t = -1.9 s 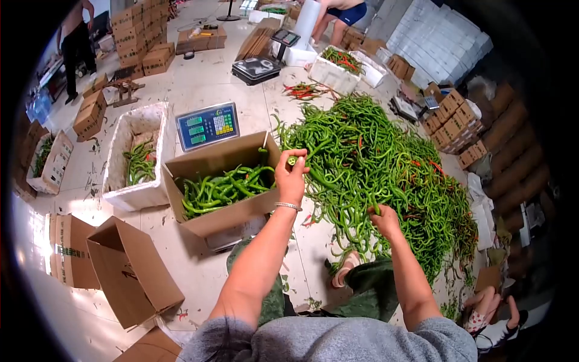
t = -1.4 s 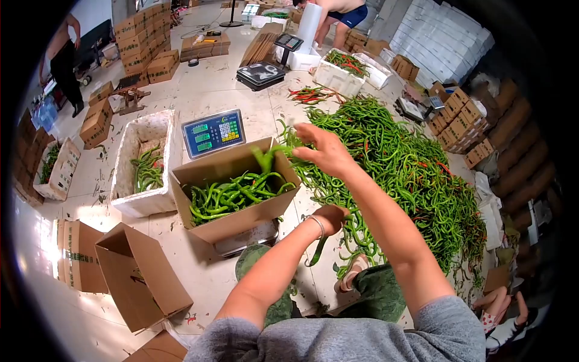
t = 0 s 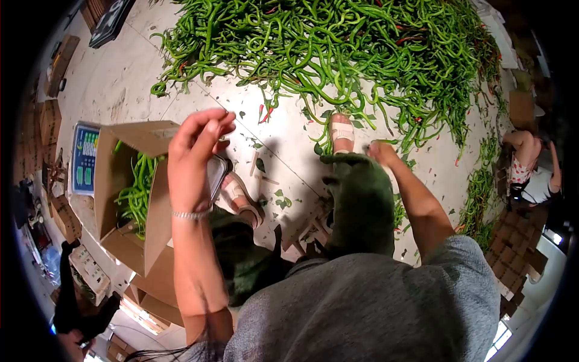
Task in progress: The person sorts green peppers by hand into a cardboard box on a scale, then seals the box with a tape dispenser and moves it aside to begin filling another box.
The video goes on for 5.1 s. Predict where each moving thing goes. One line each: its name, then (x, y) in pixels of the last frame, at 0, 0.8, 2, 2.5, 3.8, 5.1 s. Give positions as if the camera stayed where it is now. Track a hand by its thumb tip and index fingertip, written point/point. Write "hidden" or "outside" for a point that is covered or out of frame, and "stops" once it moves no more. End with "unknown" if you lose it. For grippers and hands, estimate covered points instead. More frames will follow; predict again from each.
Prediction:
bunch of green peppers: hidden hidden (299, 107) (304, 102) (313, 76) (57, 232)
left hand: (215, 120)/(223, 113) (263, 132)/(265, 133) (306, 106)/(304, 101) (305, 101)/(307, 98) (317, 81)/(317, 81) (54, 252)/(55, 228)
right hand: (370, 154)/(374, 153) (316, 91)/(315, 84) (323, 88)/(327, 80) (328, 78)/(335, 69) (327, 104)/(331, 84) (347, 65)/(348, 60)

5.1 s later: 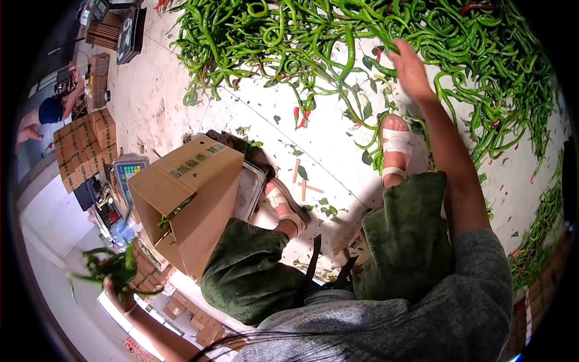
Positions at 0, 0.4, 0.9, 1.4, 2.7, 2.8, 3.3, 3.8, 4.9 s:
bunch of curved green peppers: hidden (336, 63) (302, 85) (292, 131) (267, 134) (272, 132) (294, 131) (299, 116) (281, 122)
handful of long green peppers: hidden hidden hidden hidden (239, 7) (239, 7) outside (305, 0) outside
left hand: (110, 282)/(109, 264) (146, 237)/(142, 228) (311, 131)/(306, 109) (276, 113)/(280, 110) (259, 129)/(264, 122) (261, 128)/(265, 121) (281, 123)/(285, 115) (286, 108)/(290, 101) (266, 117)/(269, 108)
right hand: (391, 53)/(392, 45) (349, 65)/(340, 61) (310, 100)/(312, 90) (301, 73)/(310, 71) (304, 23)/(297, 7) (312, 26)/(309, 8) outside (327, 20)/(332, 7) (262, 5)/outside

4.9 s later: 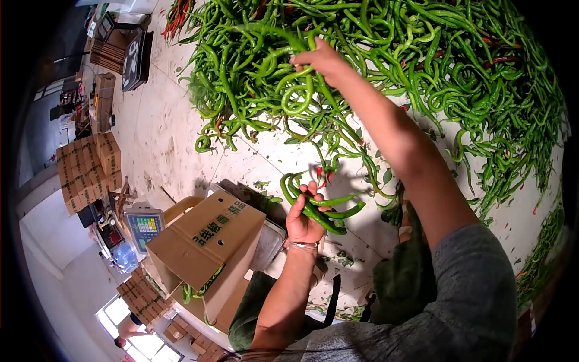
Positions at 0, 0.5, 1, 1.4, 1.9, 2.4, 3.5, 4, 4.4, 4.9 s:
bunch of curved green peppers: (317, 205) (345, 203) (355, 224) outside (167, 320) hidden hidden hidden hidden hidden
handful of long green peppers: (289, 63) (375, 158) (332, 286) outside (163, 340) hidden hidden hidden hidden hidden
long green pepper: hidden hidden hidden hidden hidden (157, 272) (126, 286) (140, 324) (142, 317) (192, 263)
left hand: (301, 198)/(304, 188) (341, 192)/(341, 175) (364, 215)/(343, 185) outside/(144, 356) (166, 318)/(154, 300) (177, 284)/(160, 276) (158, 305)/(155, 300) (160, 329)/(157, 326) (168, 335)/(160, 329) (222, 293)/(204, 275)
right hand: (294, 59)/(305, 44) (372, 156)/(369, 126) (368, 224)/(357, 201) outside (181, 337)/(149, 315) (422, 245)/(422, 225) (452, 263)/(449, 256) (440, 262)/(437, 256) (443, 268)/(441, 262) (411, 251)/(409, 246)

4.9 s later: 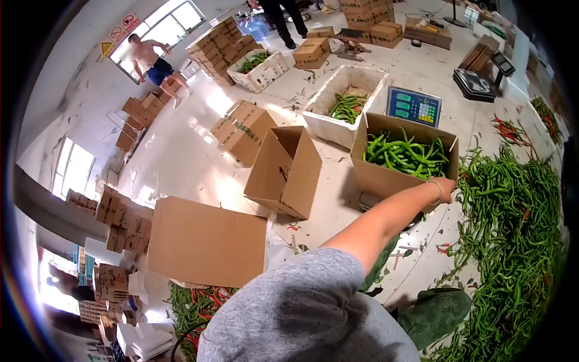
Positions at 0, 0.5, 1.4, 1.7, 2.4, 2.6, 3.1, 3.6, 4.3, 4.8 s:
open cardboard box of green peppers: (403, 158) (403, 158) (402, 171) (404, 166) (413, 187) (414, 185) (409, 167) (411, 174) stops
long green pepper: (461, 181) (431, 116) hidden hidden hidden hidden hidden hidden hidden hidden
hooked green pepper: hidden hidden hidden hidden hidden (382, 142) (382, 142) (382, 142) (367, 143) (333, 109)
left hand: (449, 202)/(451, 187) (427, 102)/(428, 106) (390, 189)/(391, 189) (393, 185)/(393, 185) (425, 208)/(427, 208) (420, 203)/(423, 200) (396, 190)/(401, 187) (364, 148)/(368, 142) (361, 154)/(362, 153) (331, 125)/(331, 119)
right hand: (417, 319)/(416, 317) (423, 310)/(422, 308) (408, 349)/(408, 347) (411, 352)/(413, 346) (448, 347)/(445, 347) (456, 350)/(453, 351) (480, 332)/(475, 333) (486, 295)/(488, 296) (483, 294)/(485, 298) (481, 292)/(481, 293)

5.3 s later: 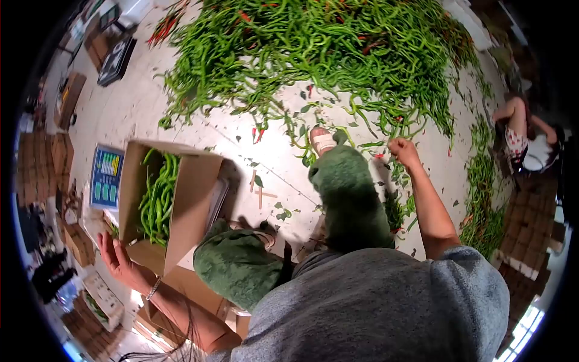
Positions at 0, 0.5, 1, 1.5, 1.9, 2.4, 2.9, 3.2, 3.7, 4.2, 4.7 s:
large bunch of curly green peppers: hidden hidden hidden hidden (327, 75) (327, 70) (331, 74) (332, 104) (332, 109) stops
left hand: (114, 241)/(106, 231) (294, 141)/(294, 134) (316, 93)/(319, 91) (331, 75)/(325, 73) (327, 77)/(319, 78) (328, 51)/(318, 52) (326, 74)/(326, 70) (323, 109)/(326, 100) (321, 99)/(307, 100) (328, 95)/(313, 99) (330, 94)/(320, 94)
right hand: (387, 143)/(388, 143) (362, 77)/(370, 70) (348, 81)/(355, 72) (343, 62)/(348, 49) (349, 67)/(353, 58) (351, 75)/(352, 71) (360, 91)/(363, 81) (352, 116)/(356, 98) (360, 81)/(363, 79) (343, 88)/(345, 84) (339, 98)/(337, 90)

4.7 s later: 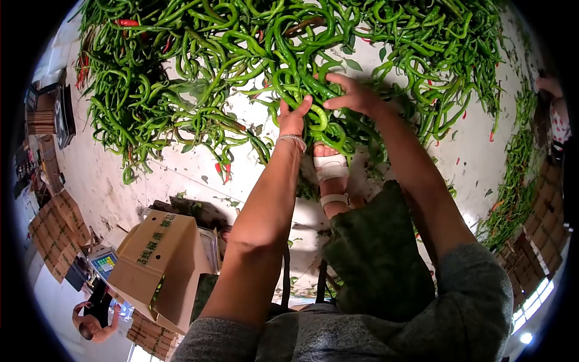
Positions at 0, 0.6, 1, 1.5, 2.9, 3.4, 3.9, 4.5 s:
large bunch of curly green peppers: (318, 107) (319, 155) outside (150, 342) (153, 319) (153, 319) (153, 319) hidden
left hand: (309, 97)/(294, 91) (247, 167)/(252, 136) unknown
right hand: (327, 103)/(322, 78) (281, 243)/(235, 166) unknown

